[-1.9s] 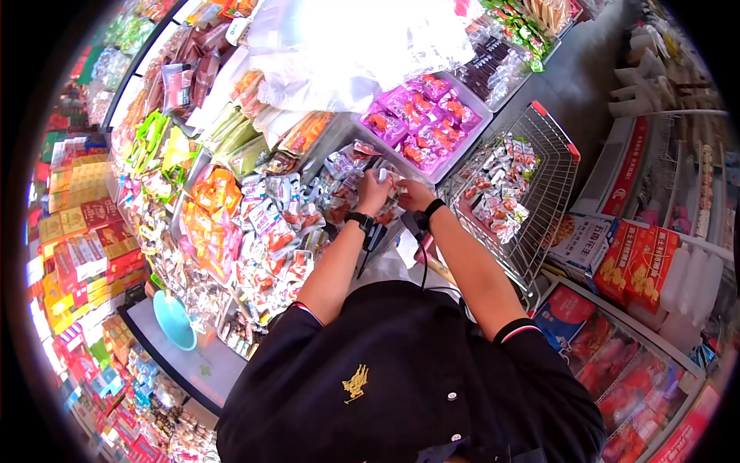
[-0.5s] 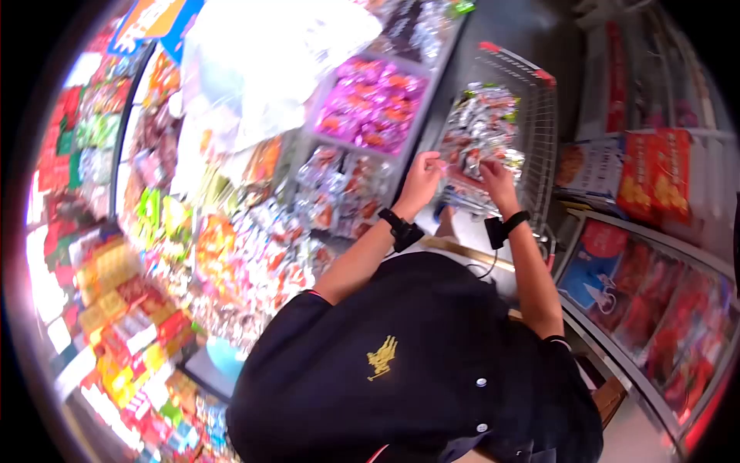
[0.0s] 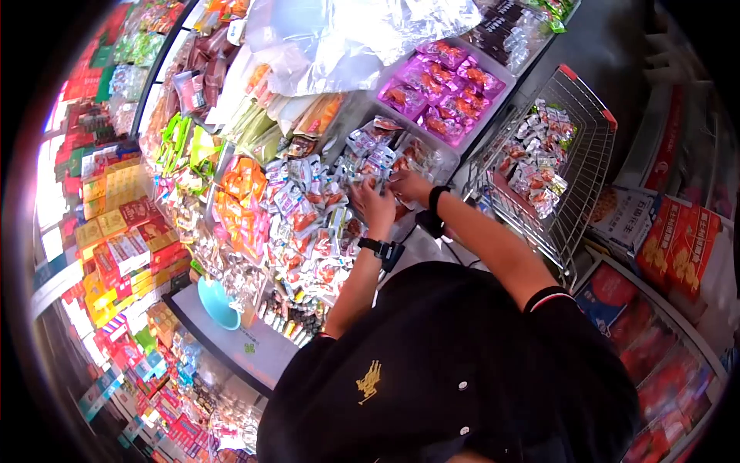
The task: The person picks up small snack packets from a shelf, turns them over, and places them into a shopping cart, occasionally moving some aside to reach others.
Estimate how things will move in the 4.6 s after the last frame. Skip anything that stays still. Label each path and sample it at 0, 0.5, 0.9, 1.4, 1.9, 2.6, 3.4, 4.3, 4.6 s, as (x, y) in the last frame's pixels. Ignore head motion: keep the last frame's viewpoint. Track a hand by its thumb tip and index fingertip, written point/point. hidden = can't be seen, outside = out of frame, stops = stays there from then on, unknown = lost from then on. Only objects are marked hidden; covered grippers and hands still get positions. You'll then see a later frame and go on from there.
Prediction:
silver and red snack packet: (391, 189) (426, 176) (521, 197) (537, 201) hidden hidden hidden hidden hidden
silver and red snack packet: hidden hidden hidden hidden hidden (399, 195) (510, 250) (549, 196) hidden
left hand: (386, 188)/(366, 176) (398, 179)/(391, 174) (499, 182)/(493, 185) (516, 199)/(518, 187) (403, 185)/(397, 181) (389, 192)/(399, 195) (487, 254)/(490, 246) (521, 179)/(525, 175) (429, 165)/(431, 162)
right hand: (390, 189)/(388, 181) (447, 181)/(449, 180) (535, 210)/(535, 207) (569, 229)/(574, 223) (436, 186)/(436, 175) (403, 197)/(411, 191) (521, 291)/(530, 278) (568, 233)/(569, 228) (553, 230)/(549, 226)

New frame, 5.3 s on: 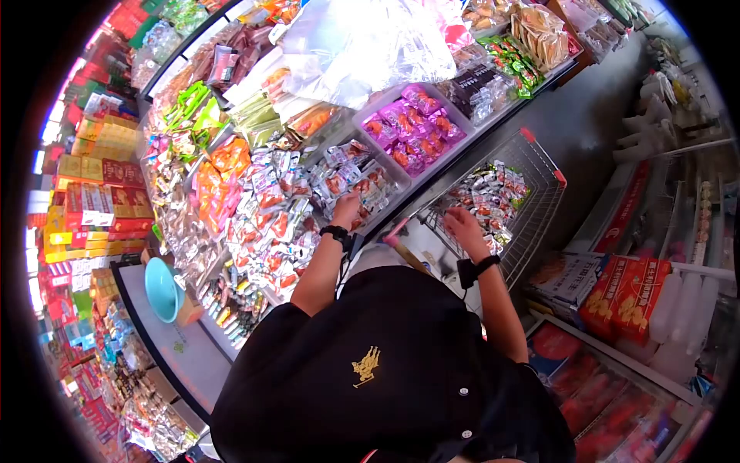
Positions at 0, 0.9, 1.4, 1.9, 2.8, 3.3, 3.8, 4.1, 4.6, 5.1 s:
silver and red snack packet: hidden (370, 188) (374, 183) (417, 185) hidden hidden hidden hidden hidden hidden
silver and red snack packet: hidden hidden hidden hidden hidden hidden hidden (375, 176) (373, 173) (367, 160)
left hand: (359, 193)/(362, 195) (369, 198)/(362, 179) (377, 192)/(358, 174) (399, 179)/(398, 178) (486, 244)/(484, 248) (456, 226)/(459, 234) (375, 167)/(379, 168) (381, 181)/(377, 175) (378, 186)/(369, 174) (359, 164)/(356, 161)
right hand: (448, 217)/(446, 212) (372, 200)/(378, 186) (375, 187)/(383, 181) (443, 186)/(443, 184) (501, 185)/(499, 182) (453, 171)/(454, 166) (409, 180)/(408, 177) (380, 189)/(383, 183) (383, 192)/(386, 175) (384, 177)/(387, 174)

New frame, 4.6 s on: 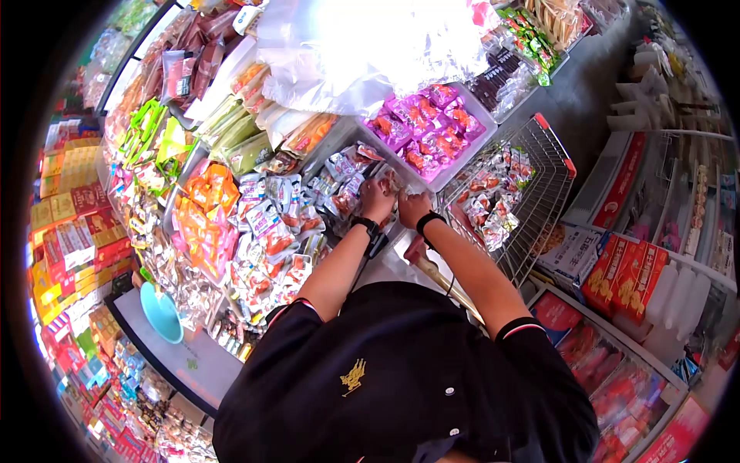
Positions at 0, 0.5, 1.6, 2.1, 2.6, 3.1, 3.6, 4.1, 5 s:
wire shopping cart with red corners: (503, 206) (503, 206) (503, 206) (503, 206) (503, 206) (504, 210) (510, 212) stops
silver and red snack packet: (392, 191) (395, 194) (498, 218) (488, 217) stops
left hand: (391, 193)/(378, 178) (378, 186)/(372, 181) (429, 205)/(430, 201) (377, 212)/(371, 209) (386, 221)/(362, 200) (389, 221)/(371, 194) (380, 221)/(372, 202) (380, 223)/(373, 215) (455, 295)/(464, 287)
right hand: (403, 209)/(404, 187) (411, 201)/(412, 195) (503, 226)/(499, 221) (400, 216)/(400, 211) (391, 229)/(390, 224) (412, 251)/(408, 231) (423, 256)/(428, 248) (406, 241)/(405, 218) (528, 253)/(532, 253)

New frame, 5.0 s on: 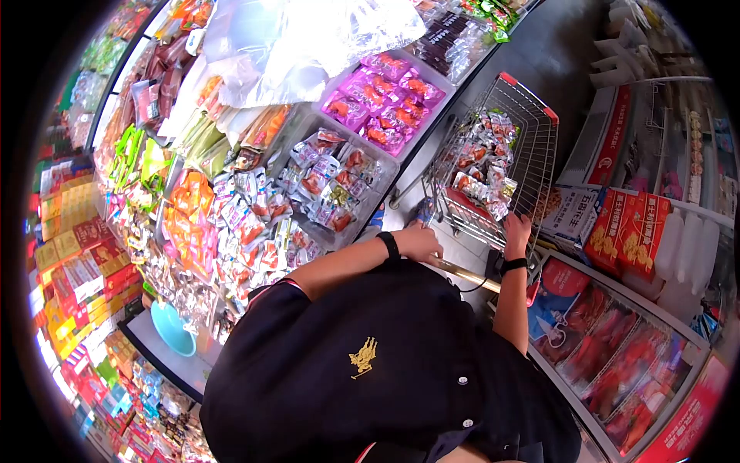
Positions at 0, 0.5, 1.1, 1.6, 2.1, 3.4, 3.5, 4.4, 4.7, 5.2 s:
white and orange snack packet: hidden hidden (339, 180) (327, 183) (432, 185) (434, 179) (434, 179) hidden hidden hidden
white and blue snack packet: hidden hidden hidden hidden hidden (336, 208) (335, 209) (405, 181) (467, 186) hidden
left hand: (434, 264)/(442, 254) (415, 255)/(415, 250) (327, 195)/(322, 193) (320, 198)/(307, 193) (409, 187)/(408, 181) (337, 206)/(324, 202) (336, 206)/(323, 201) (387, 179)/(386, 177) (446, 184)/(448, 179) (359, 175)/(359, 171)
right hand: (511, 212)/(516, 212) (436, 165)/(443, 156) (343, 175)/(344, 166) (337, 172)/(340, 161) (459, 185)/(461, 173) (341, 213)/(344, 206) (340, 215)/(345, 209) (428, 179)/(432, 167) (486, 195)/(500, 186) (427, 168)/(429, 158)

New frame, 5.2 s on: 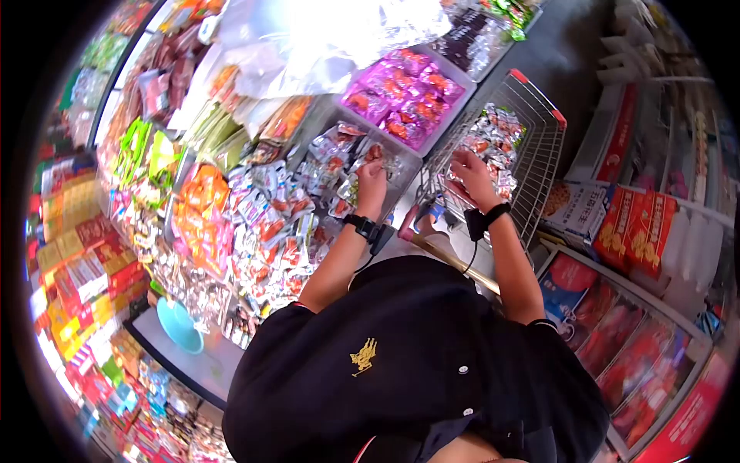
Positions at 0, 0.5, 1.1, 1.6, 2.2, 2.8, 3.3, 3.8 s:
silver and red snack packet: hidden (365, 175) (372, 157) (373, 167) (487, 174) hidden hidden hidden
clear and green snack packet: (349, 191) (349, 191) (349, 191) (349, 191) (349, 191) hidden hidden (367, 191)
left hand: (382, 170)/(381, 166) (365, 181)/(361, 174) (368, 159)/(359, 154) (357, 178)/(353, 177) (464, 176)/(462, 169) (370, 169)/(366, 169) (364, 189)/(353, 174) (357, 181)/(355, 181)
right hand: (453, 164)/(454, 155) (381, 183)/(381, 173) (382, 190)/(369, 174) (387, 179)/(384, 171) (507, 189)/(506, 183) (425, 169)/(422, 160) (377, 193)/(376, 186) (379, 195)/(380, 186)

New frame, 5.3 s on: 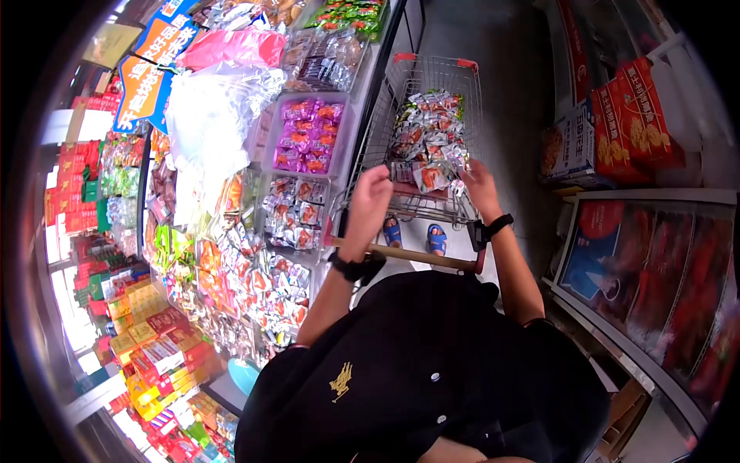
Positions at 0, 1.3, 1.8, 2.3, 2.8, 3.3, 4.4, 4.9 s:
purple and white snack packet: hidden hidden hidden hidden hidden (275, 199) (292, 192) (293, 190)
left hand: (391, 183)/(386, 169) outside/(431, 462) (247, 356)/(246, 362) (246, 261)/(248, 256) (278, 204)/(283, 202) (276, 218)/(279, 213) (285, 207)/(289, 204) (285, 206)/(289, 202)
right hand: (464, 170)/(467, 160) (614, 416)/(621, 410) (322, 459)/outside (170, 377)/(150, 377) (252, 193)/(249, 189) (277, 188)/(277, 186) (309, 185)/(307, 183) (311, 183)/(307, 182)

